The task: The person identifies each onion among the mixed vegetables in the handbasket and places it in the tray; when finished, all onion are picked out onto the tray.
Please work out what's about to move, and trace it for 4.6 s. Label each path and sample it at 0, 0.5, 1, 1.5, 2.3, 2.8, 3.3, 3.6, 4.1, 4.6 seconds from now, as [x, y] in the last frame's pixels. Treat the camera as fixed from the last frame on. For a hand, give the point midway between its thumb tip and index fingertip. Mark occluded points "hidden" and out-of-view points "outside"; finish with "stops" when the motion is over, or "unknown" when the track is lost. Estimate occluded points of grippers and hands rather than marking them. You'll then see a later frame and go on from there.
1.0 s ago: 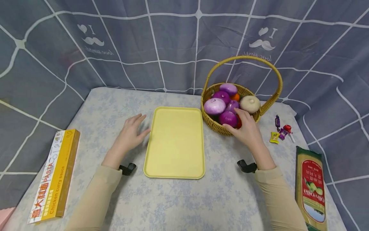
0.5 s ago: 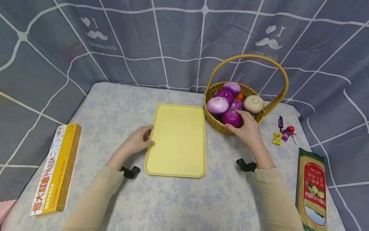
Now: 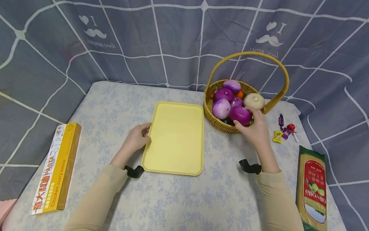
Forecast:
small dark purple onion: [240, 116] [211, 113] [173, 111] [168, 112] stops
pale lilac onion: [221, 108] [221, 108] [221, 108] [221, 108] [221, 108] [221, 108] [221, 111] [221, 111] [223, 108] [205, 104]
right hand: [239, 115] [208, 112] [169, 111] [166, 110] [212, 106] [225, 107] [223, 107] [223, 107] [224, 105] [208, 102]

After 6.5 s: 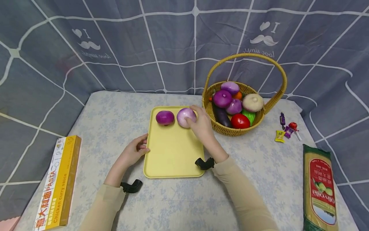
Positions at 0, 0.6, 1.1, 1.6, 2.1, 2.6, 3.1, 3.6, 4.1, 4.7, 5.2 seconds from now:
round dark purple onion: [222, 99] [222, 99] [222, 98] [222, 98] [221, 98] [222, 100] [215, 106] [182, 129] [163, 137] stops
right hand: [186, 112] [216, 101] [226, 98] [223, 97] [221, 97] [221, 100] [214, 106] [179, 128] [163, 136] [167, 133] [205, 111]

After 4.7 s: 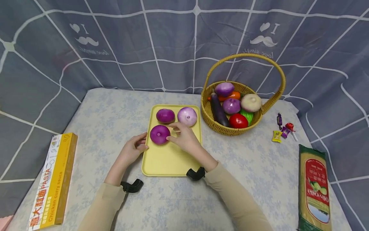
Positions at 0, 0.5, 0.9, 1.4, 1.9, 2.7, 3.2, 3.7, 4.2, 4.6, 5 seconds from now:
cream white onion: [251, 103] [251, 103] [251, 103] [250, 102] [247, 101] [239, 104] [209, 118] [190, 133] [187, 135] stops
right hand: [166, 132] [204, 110] [243, 100] [249, 98] [245, 100] [237, 103] [208, 119] [188, 133] [186, 134] [186, 133] [193, 125]

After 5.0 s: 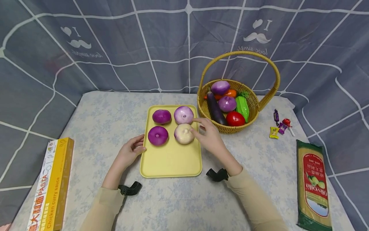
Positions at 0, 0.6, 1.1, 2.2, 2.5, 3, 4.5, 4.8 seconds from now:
medium violet onion: [227, 104] [227, 104] [226, 104] [226, 103] [225, 103] [229, 101] [173, 150] [167, 155]
right hand: [190, 125] [222, 102] [227, 101] [225, 103] [225, 104] [228, 101] [172, 151] [165, 156]

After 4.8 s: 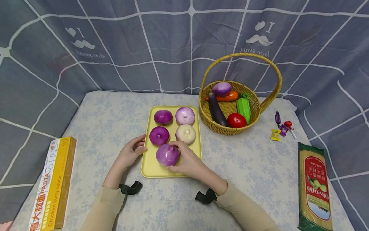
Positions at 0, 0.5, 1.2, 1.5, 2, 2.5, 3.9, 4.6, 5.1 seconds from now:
right hand: [166, 157] [162, 160] [162, 158] [161, 157] [173, 140] [208, 100] [225, 88] [223, 89] [221, 89]

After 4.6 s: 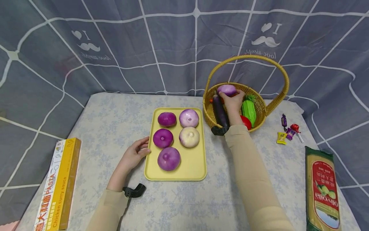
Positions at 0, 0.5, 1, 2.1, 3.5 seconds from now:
light purple streaked onion: [227, 90] [226, 91] [229, 91] [201, 149] [193, 156]
right hand: [227, 90] [225, 91] [228, 91] [201, 148] [193, 157]

